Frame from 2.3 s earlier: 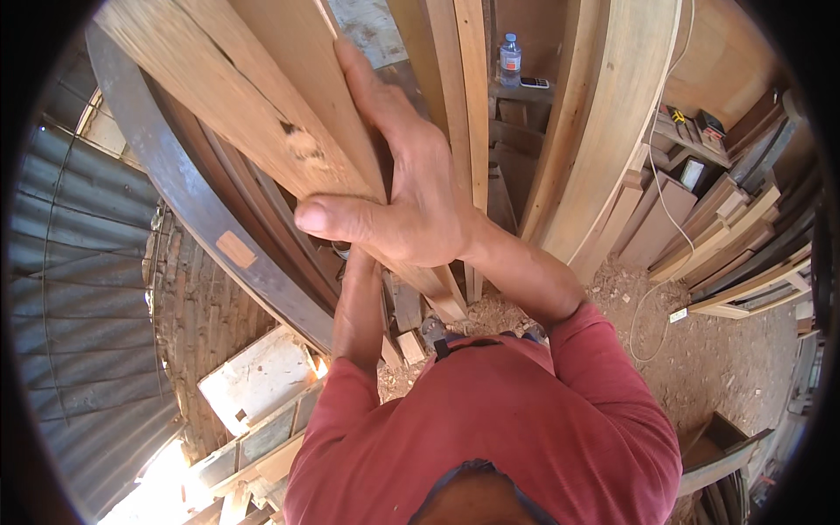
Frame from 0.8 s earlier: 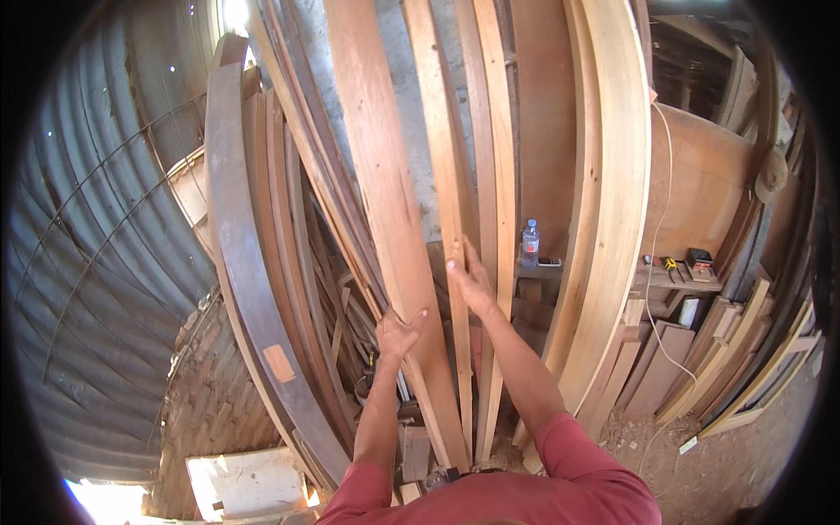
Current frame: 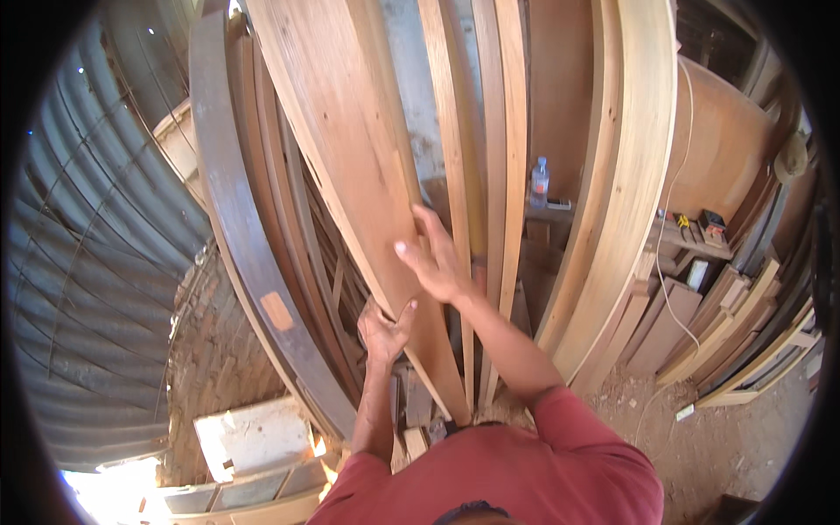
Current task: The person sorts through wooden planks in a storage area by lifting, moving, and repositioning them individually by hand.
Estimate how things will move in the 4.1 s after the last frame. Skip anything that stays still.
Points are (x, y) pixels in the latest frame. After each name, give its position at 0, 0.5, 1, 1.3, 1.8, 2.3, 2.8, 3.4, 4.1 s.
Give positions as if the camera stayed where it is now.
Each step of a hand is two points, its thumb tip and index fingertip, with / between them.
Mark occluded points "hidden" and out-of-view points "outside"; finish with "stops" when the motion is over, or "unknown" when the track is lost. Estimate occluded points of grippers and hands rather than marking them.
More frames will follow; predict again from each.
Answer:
reddish-brown plank with cracked edge: (361, 184) (361, 269) (359, 241) (388, 185) (419, 160) (422, 157) (427, 141) (429, 143) (435, 219)
thick light-brown plank: hidden hidden hidden hidden (380, 149) (380, 149) (380, 149) (399, 141) (401, 118)
pair of brown and honey-colored planks: (505, 184) (505, 184) (505, 184) (505, 184) (505, 184) (505, 184) (510, 127) (508, 135) (508, 198)
left hand: (413, 304)/(394, 292) (423, 366)/(417, 337) (425, 331)/(415, 309) (445, 319)/(437, 296) (442, 245)/(430, 223) (448, 247)/(432, 235) (351, 179)/(356, 173) (389, 176)/(406, 173) (384, 170)/(374, 157)
right hand: (399, 249)/(413, 210) (397, 264)/(380, 267) (384, 196)/(385, 233) (434, 220)/(426, 233) (485, 230)/(498, 208) (487, 224)/(527, 198) (495, 192)/(526, 166) (492, 193)/(525, 167) (496, 193)/(529, 173)

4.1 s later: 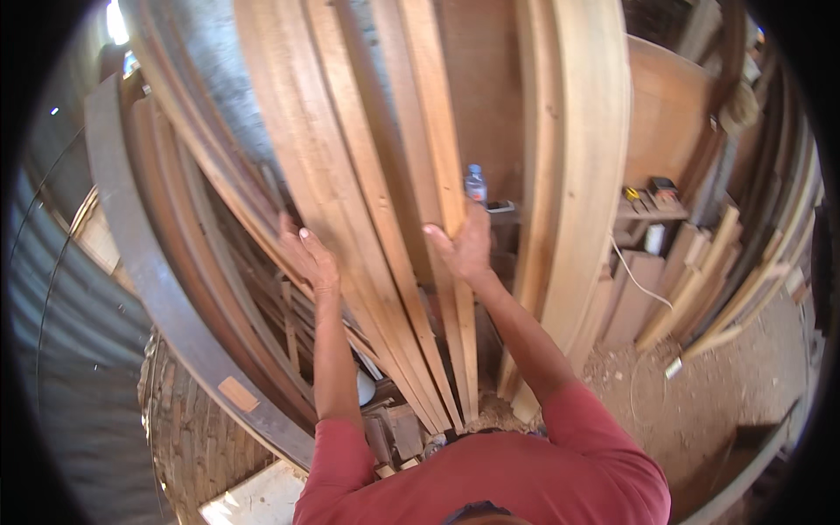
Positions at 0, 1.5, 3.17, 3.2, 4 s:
tan plank with orange edge: (382, 210) (391, 262) stops
wide pale yellow plank: (591, 197) (591, 197) (591, 197) (591, 197) (571, 185)
left hand: (302, 229)/(289, 215) (386, 206)/(346, 174) (375, 204)/(337, 173) (373, 206)/(334, 176) (415, 208)/(361, 186)
right hand: (429, 229)/(462, 197) (393, 262)/(403, 244) (407, 318)/(417, 303) (422, 313)/(428, 301) (569, 233)/(582, 229)

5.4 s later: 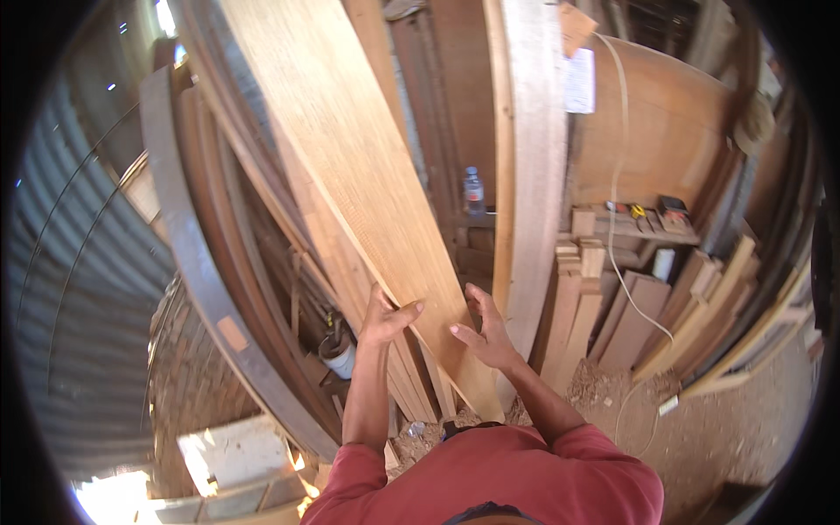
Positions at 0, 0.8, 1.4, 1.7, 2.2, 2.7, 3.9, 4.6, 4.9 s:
wide pale yellow plank: (374, 197) (360, 170) (405, 157) (400, 153) (360, 176) (443, 161) (455, 156) (468, 169) (468, 169)
wide grayish-white plank: (535, 184) (535, 184) (535, 184) (535, 184) (535, 184) (535, 184) (535, 149) (639, 174) (672, 194)
left hand: (423, 303)/(416, 273) (419, 279)/(407, 274) (455, 294)/(432, 274) (442, 301)/(478, 285) (444, 297)/(476, 308) (463, 262)/(446, 261) (461, 251)/(438, 247) (542, 310)/(546, 322) (549, 323)/(557, 329)
right hand: (453, 332)/(465, 293) (446, 320)/(445, 303) (477, 313)/(471, 303) (498, 340)/(485, 339) (468, 335)/(455, 352) (491, 301)/(485, 287) (533, 228)/(549, 217) (596, 299)/(596, 275) (614, 327)/(621, 304)

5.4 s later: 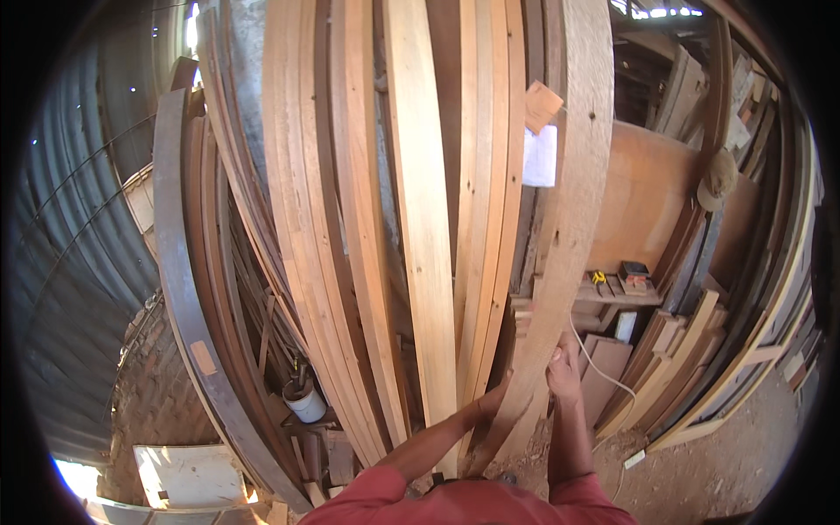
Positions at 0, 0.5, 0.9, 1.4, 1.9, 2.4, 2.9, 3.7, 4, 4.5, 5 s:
wide pale yellow plank: (427, 236) (427, 236) (427, 236) (438, 264) (432, 261) (415, 270) (329, 273) (342, 249) (341, 253) (329, 222) (329, 222)
wide grayish-white plank: (567, 236) (564, 219) (565, 247) (548, 276) (548, 267) (545, 284) (545, 284) (545, 284) (545, 284) (551, 248) (556, 239)
left hand: (514, 371)/(535, 381) (520, 371)/(509, 357) (528, 350)/(525, 340) (448, 320)/(425, 304) (434, 302)/(421, 297) (412, 361)/(402, 342) (336, 366)/(343, 374) (337, 300)/(329, 297) (345, 304)/(329, 303) (466, 277)/(446, 253) (469, 266)/(457, 251)
right hand: (559, 349)/(544, 312) (545, 317)/(545, 312) (556, 302)/(558, 300) (557, 271)/(559, 275) (553, 277)/(573, 272) (436, 389)/(435, 372) (392, 415)/(397, 395) (461, 346)/(465, 341) (535, 315)/(546, 300) (531, 275)/(566, 256) (535, 281)/(569, 261)

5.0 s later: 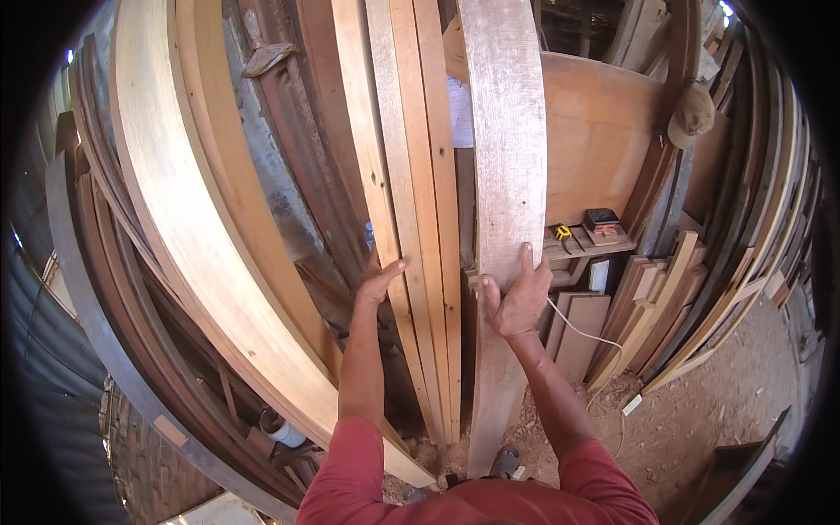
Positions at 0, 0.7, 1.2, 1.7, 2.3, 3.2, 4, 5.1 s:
wide grayish-white plank: (509, 223) (509, 256) (500, 252) (504, 311) (502, 335) stops
knotty golden plank: (381, 223) (361, 230) stops
wide pinkish plank: (406, 223) (406, 223) (373, 237) (278, 331) (284, 262) (437, 295) (394, 215) (417, 271)
left hand: (403, 263)/(387, 242) (415, 243)/(374, 217) (398, 281)/(378, 256) (353, 404)/(328, 322) (324, 361)/(362, 335) (416, 369)/(422, 346) (421, 364)/(402, 349) (377, 515)/(377, 521)
right hand: (489, 278)/(531, 246) (486, 277)/(529, 245) (482, 275)/(523, 243) (486, 272)/(522, 243) (344, 412)/(371, 342) (452, 340)/(449, 280) (421, 281)/(421, 278) (429, 312)/(441, 299)

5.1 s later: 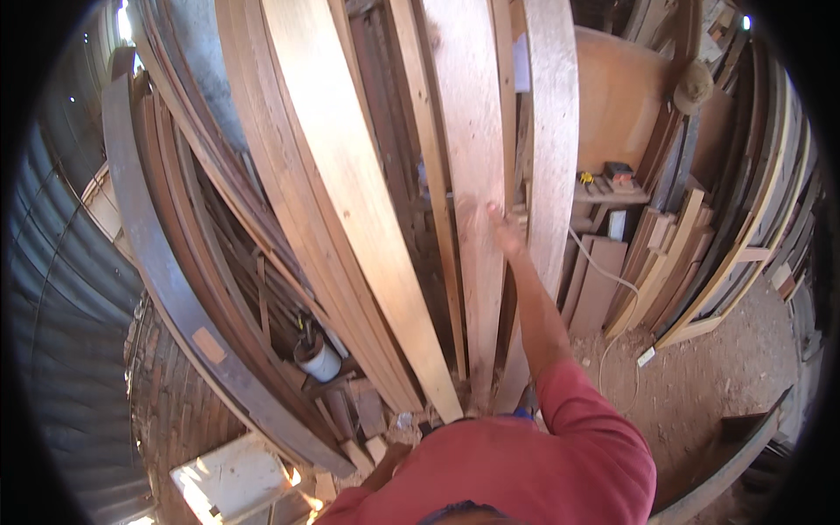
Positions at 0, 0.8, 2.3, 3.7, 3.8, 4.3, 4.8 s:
wide pinkish plank: (475, 177) (460, 221) (486, 231) (397, 196) (386, 188) (393, 213) (482, 188)
left hand: (412, 442)/(412, 449) (431, 389)/(430, 391) (491, 309)/(479, 296) (375, 223)/(379, 201) (379, 203)/(419, 196) (391, 225)/(414, 214) (494, 309)/(480, 254)
right hand: (487, 206)/(492, 204) (471, 211)/(471, 211) (512, 230)/(487, 242) (455, 316)/(471, 291) (451, 327)/(463, 295) (455, 288)/(438, 295) (494, 286)/(481, 297)

